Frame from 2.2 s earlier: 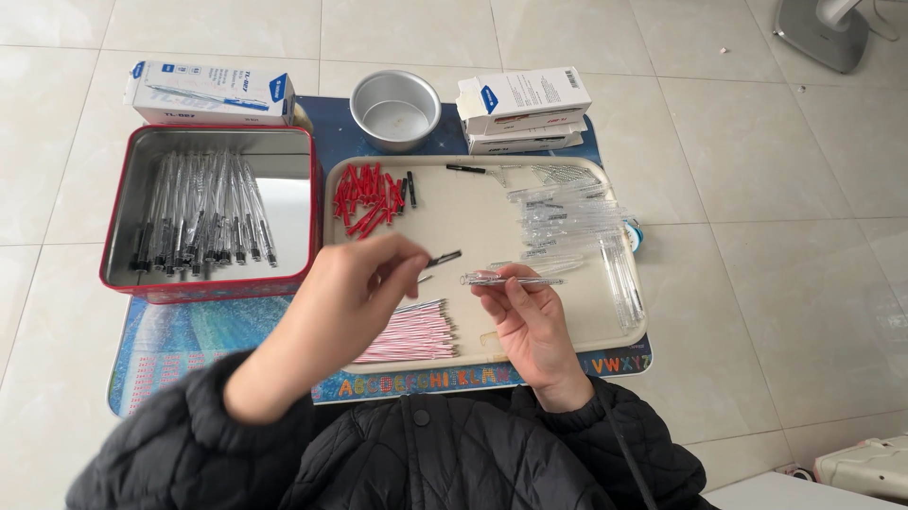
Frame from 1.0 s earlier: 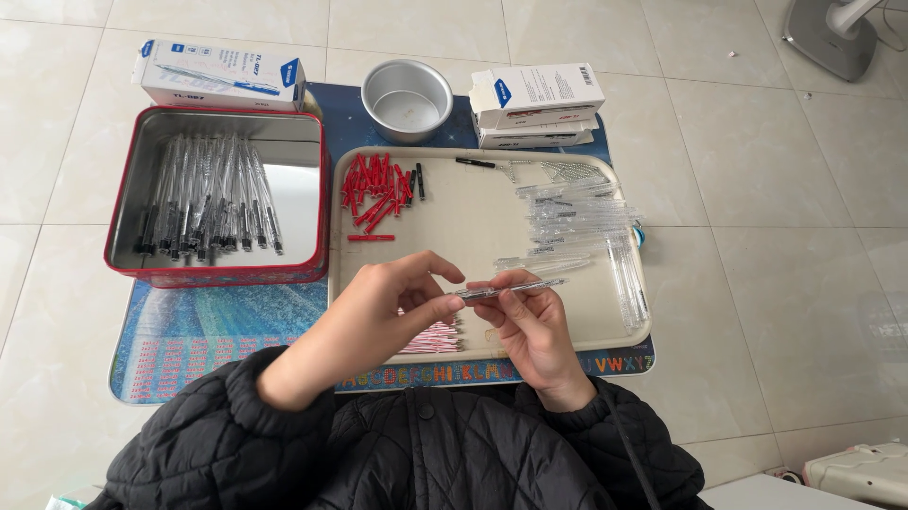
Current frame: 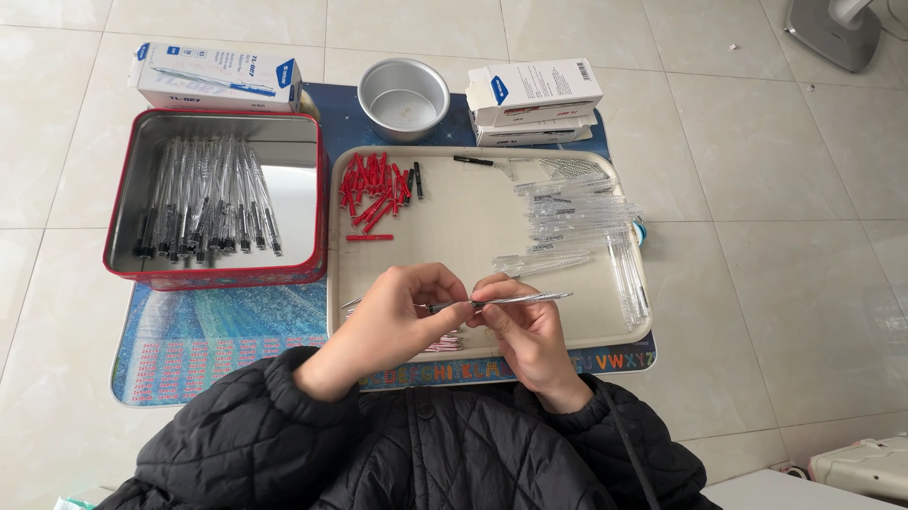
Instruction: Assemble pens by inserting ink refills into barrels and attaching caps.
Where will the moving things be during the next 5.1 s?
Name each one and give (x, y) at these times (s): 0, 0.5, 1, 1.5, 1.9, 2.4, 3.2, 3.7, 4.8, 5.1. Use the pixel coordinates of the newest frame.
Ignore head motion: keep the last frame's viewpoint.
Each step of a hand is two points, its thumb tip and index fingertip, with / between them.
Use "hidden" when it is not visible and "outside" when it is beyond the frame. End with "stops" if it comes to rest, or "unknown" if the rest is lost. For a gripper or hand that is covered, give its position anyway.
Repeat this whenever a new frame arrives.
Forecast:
clear pen barrel: (508, 300) (482, 281) hidden hidden hidden hidden hidden hidden hidden hidden
black pen clicker cap: (451, 306) (442, 286) hidden hidden hidden hidden hidden hidden hidden hidden
clear pen barrel: hidden hidden hidden hidden (638, 287) (641, 290) (533, 277) (507, 280) (521, 284) (529, 285)
thin ink refill: (395, 288) (395, 288) (395, 288) (395, 288) (395, 288) (409, 290) (429, 269) (396, 288) (497, 279) (514, 285)
left hand: (473, 315)/(471, 305) (419, 291)/(418, 281) (168, 222)/(159, 230) (353, 284)/(355, 277) (372, 289)/(354, 297) (383, 304)/(364, 300) (378, 292)/(382, 293) (355, 285)/(366, 289) (477, 213)/(510, 216) (483, 213)/(484, 211)
right hand: (485, 305)/(475, 301) (499, 295)/(488, 275) (493, 296)/(488, 288) (589, 290)/(589, 290) (625, 299)/(636, 300) (646, 310)/(653, 308) (537, 287)/(528, 272) (523, 283)/(500, 274) (537, 290)/(515, 271) (541, 292)/(526, 272)

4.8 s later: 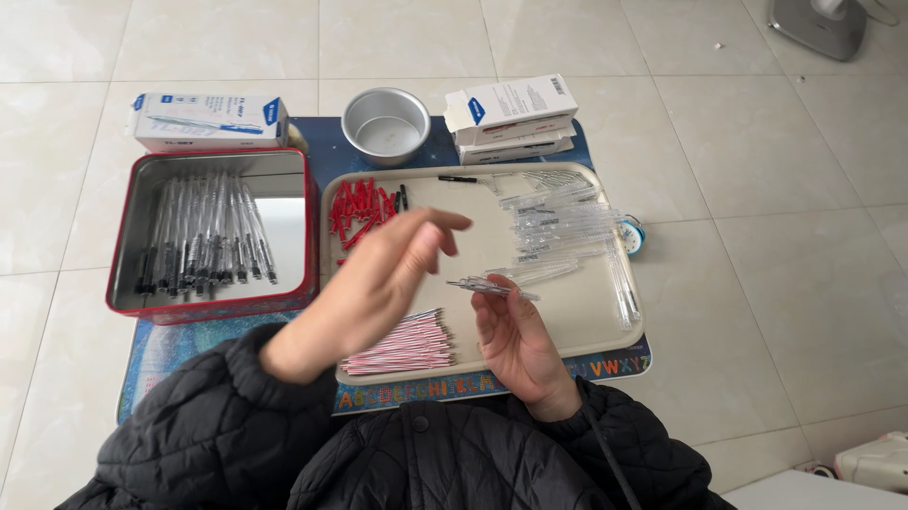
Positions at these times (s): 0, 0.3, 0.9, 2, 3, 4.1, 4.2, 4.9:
clear pen barrel: (501, 290) (509, 291) (506, 292) (500, 294) (491, 301) (473, 322) (473, 320) (479, 330)
black pen clicker cap: (404, 197) hidden hidden (425, 303) (444, 300) (419, 324) (419, 326) (424, 338)
left hand: (428, 224)/(467, 226) (446, 225)/(449, 223) (435, 218)/(435, 215) (399, 308)/(412, 303) (419, 308)/(425, 293) (455, 340)/(448, 334) (454, 339)/(447, 333) (442, 347)/(445, 344)
right hand: (517, 296)/(494, 278) (522, 297)/(505, 279) (514, 299)/(501, 282) (510, 299)/(496, 286) (492, 306)/(479, 294) (460, 328)/(448, 320) (461, 328)/(450, 319) (459, 338)/(447, 331)

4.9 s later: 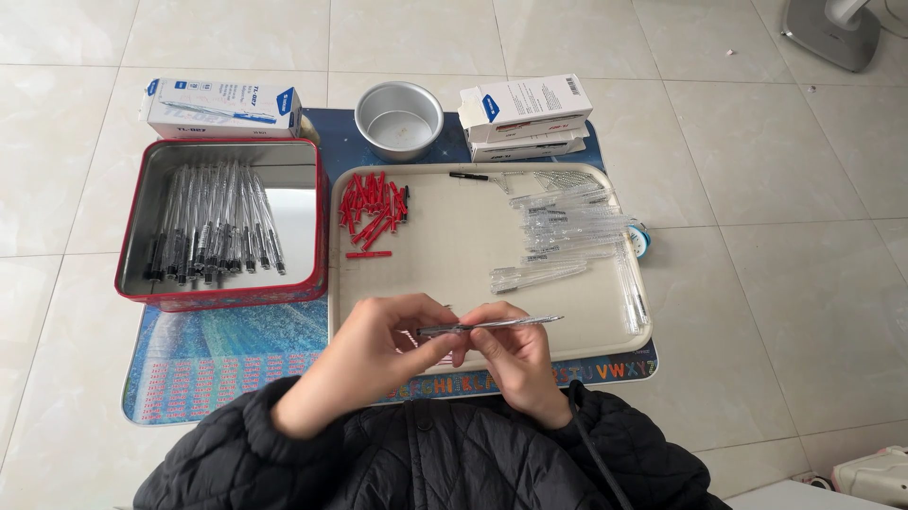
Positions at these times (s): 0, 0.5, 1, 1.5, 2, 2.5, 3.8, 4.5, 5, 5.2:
clear pen barrel: (494, 324) (252, 204) (198, 202) hidden hidden hidden hidden hidden hidden hidden
black pen clicker cap: (440, 330) (220, 248) hidden hidden hidden hidden hidden hidden hidden hidden
clear pen barrel: hidden hidden (629, 281) (660, 277) (531, 297) (536, 298) (539, 299) (515, 293) (506, 294) (500, 296)
thin ink refill: hidden hidden hidden hidden (443, 308) (462, 300) (530, 299) hidden hidden hidden
black pen clicker cap: (468, 176) (468, 176) (468, 176) (468, 176) (468, 176) (468, 176) (480, 218) (437, 283) (464, 288) (464, 295)
left hand: (457, 339)/(459, 337) (244, 231)/(244, 226) (218, 227)/(209, 229) (387, 306)/(382, 312) (409, 315)/(406, 322) (401, 308)/(418, 312) (470, 228)/(482, 212) (427, 287)/(432, 270) (440, 291)/(457, 258) (435, 293)/(458, 262)
right hand: (473, 331)/(461, 325) (574, 303)/(567, 302) (618, 301)/(628, 306) (661, 319)/(675, 304) (523, 300)/(509, 287) (527, 303)/(514, 289) (540, 305)/(523, 289) (509, 300)/(491, 278) (496, 296)/(479, 278) (498, 300)/(480, 286)

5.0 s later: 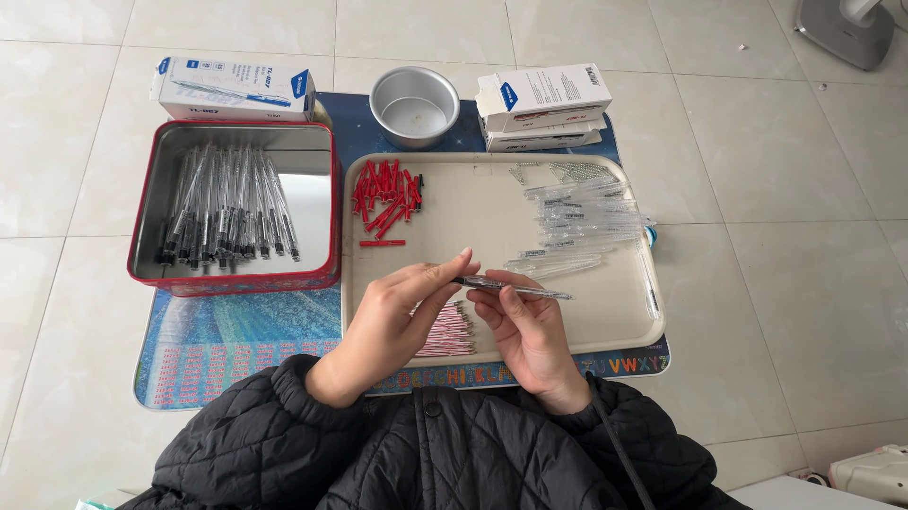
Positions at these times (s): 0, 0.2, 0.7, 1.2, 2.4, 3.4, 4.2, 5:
clear pen barrel: (519, 289) (513, 291) (518, 299) (514, 308) (185, 197) hidden hidden hidden
black pen clicker cap: (477, 282) (476, 289) (481, 307) (479, 316) (174, 233) hidden hidden hidden
clear pen barrel: (648, 279) (648, 279) (648, 279) (648, 279) (645, 286) (583, 311) (538, 292) (543, 292)
left hand: (454, 285)/(473, 252) (450, 287)/(474, 256) (463, 314)/(479, 288) (459, 320)/(476, 288) (196, 224)/(171, 218) (401, 186)/(406, 188) (415, 307)/(405, 310) (478, 286)/(479, 288)
right hand: (507, 291)/(490, 273) (509, 295)/(490, 281) (501, 303)/(487, 298) (500, 311)/(481, 306) (638, 304)/(649, 301) (548, 342)/(549, 337) (511, 305)/(506, 295) (525, 299)/(518, 285)

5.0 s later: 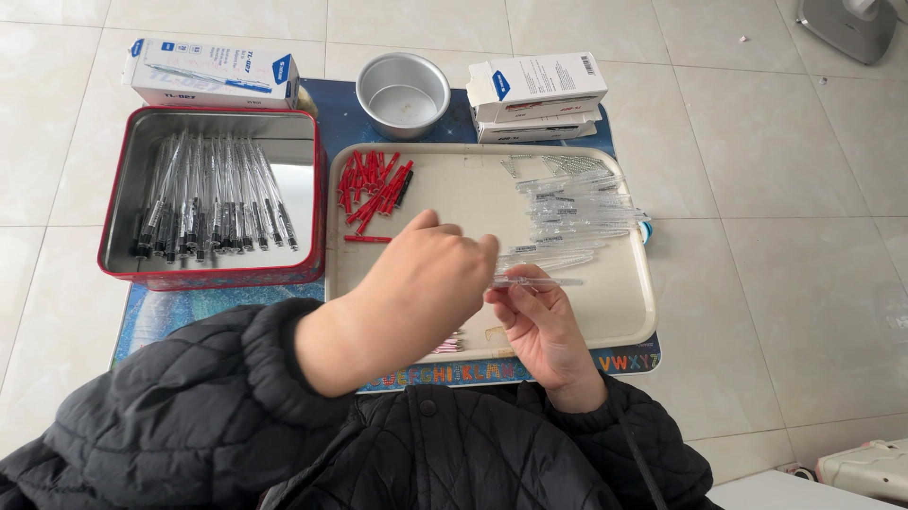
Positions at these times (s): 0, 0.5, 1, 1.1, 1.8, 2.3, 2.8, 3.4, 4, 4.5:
clear pen barrel: (536, 282) (546, 277) (540, 292) (538, 294) (530, 301) (539, 295) (536, 297) (527, 313) (512, 332) (523, 317)
thin ink refill: (505, 280) (536, 277) (518, 292) (515, 295) (513, 302) hidden hidden hidden hidden hidden
black pen clicker cap: (404, 186) (421, 192) (431, 196) (454, 219) (448, 307) (452, 283) (466, 300) (483, 318) (452, 330) (483, 322)
left hand: (471, 275)/(472, 277) (412, 188)/(405, 183) (401, 212)/(399, 207) (427, 233)/(423, 230) (449, 313)/(452, 306) (432, 291)/(439, 281) (448, 309)/(453, 297) (457, 319)/(463, 309) (469, 335)/(462, 306) (457, 318)/(470, 309)
right hand: (518, 289)/(512, 275) (546, 284)/(538, 269) (516, 299)/(514, 287) (511, 302)/(509, 289) (496, 312)/(497, 300) (510, 304)/(509, 291) (504, 308)/(503, 296) (488, 325)/(488, 315) (459, 338)/(457, 320) (489, 329)/(482, 314)

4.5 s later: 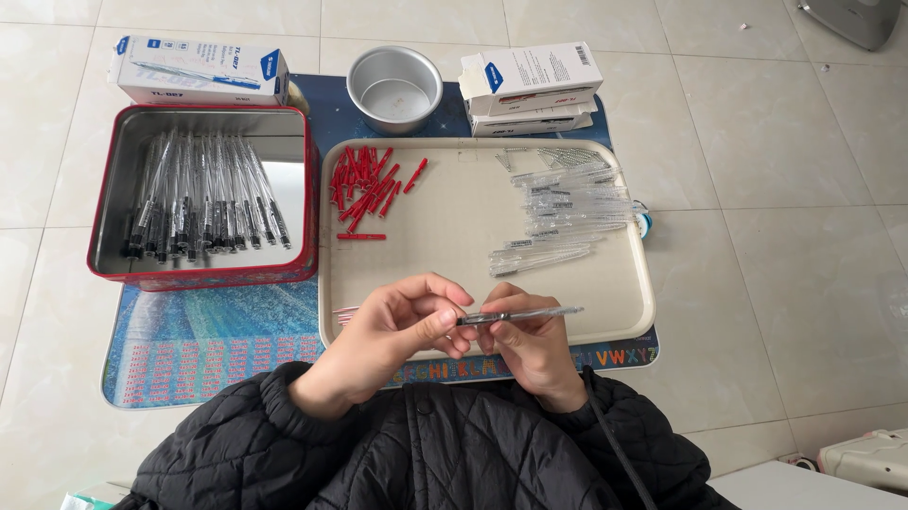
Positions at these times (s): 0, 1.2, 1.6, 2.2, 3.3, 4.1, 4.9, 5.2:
clear pen barrel: (522, 315) (156, 161) hidden hidden hidden hidden hidden hidden
bunch of clear pen barrels: (570, 214) (570, 214) (570, 214) (570, 214) (556, 256) (554, 270) (542, 276) (542, 276)
left hand: (456, 315)/(469, 306) (157, 193)/(159, 194) (166, 195)/(157, 217) (440, 342)/(424, 280) (432, 331)/(428, 286) (467, 322)/(462, 307) (355, 309)/(346, 313) (360, 312)/(348, 314)
right hand: (489, 325)/(482, 310) (483, 313)/(479, 293) (486, 311)/(480, 303) (523, 267)/(530, 232) (502, 333)/(506, 240) (572, 269)/(567, 211) (507, 143)/(504, 151) (520, 148)/(519, 156)

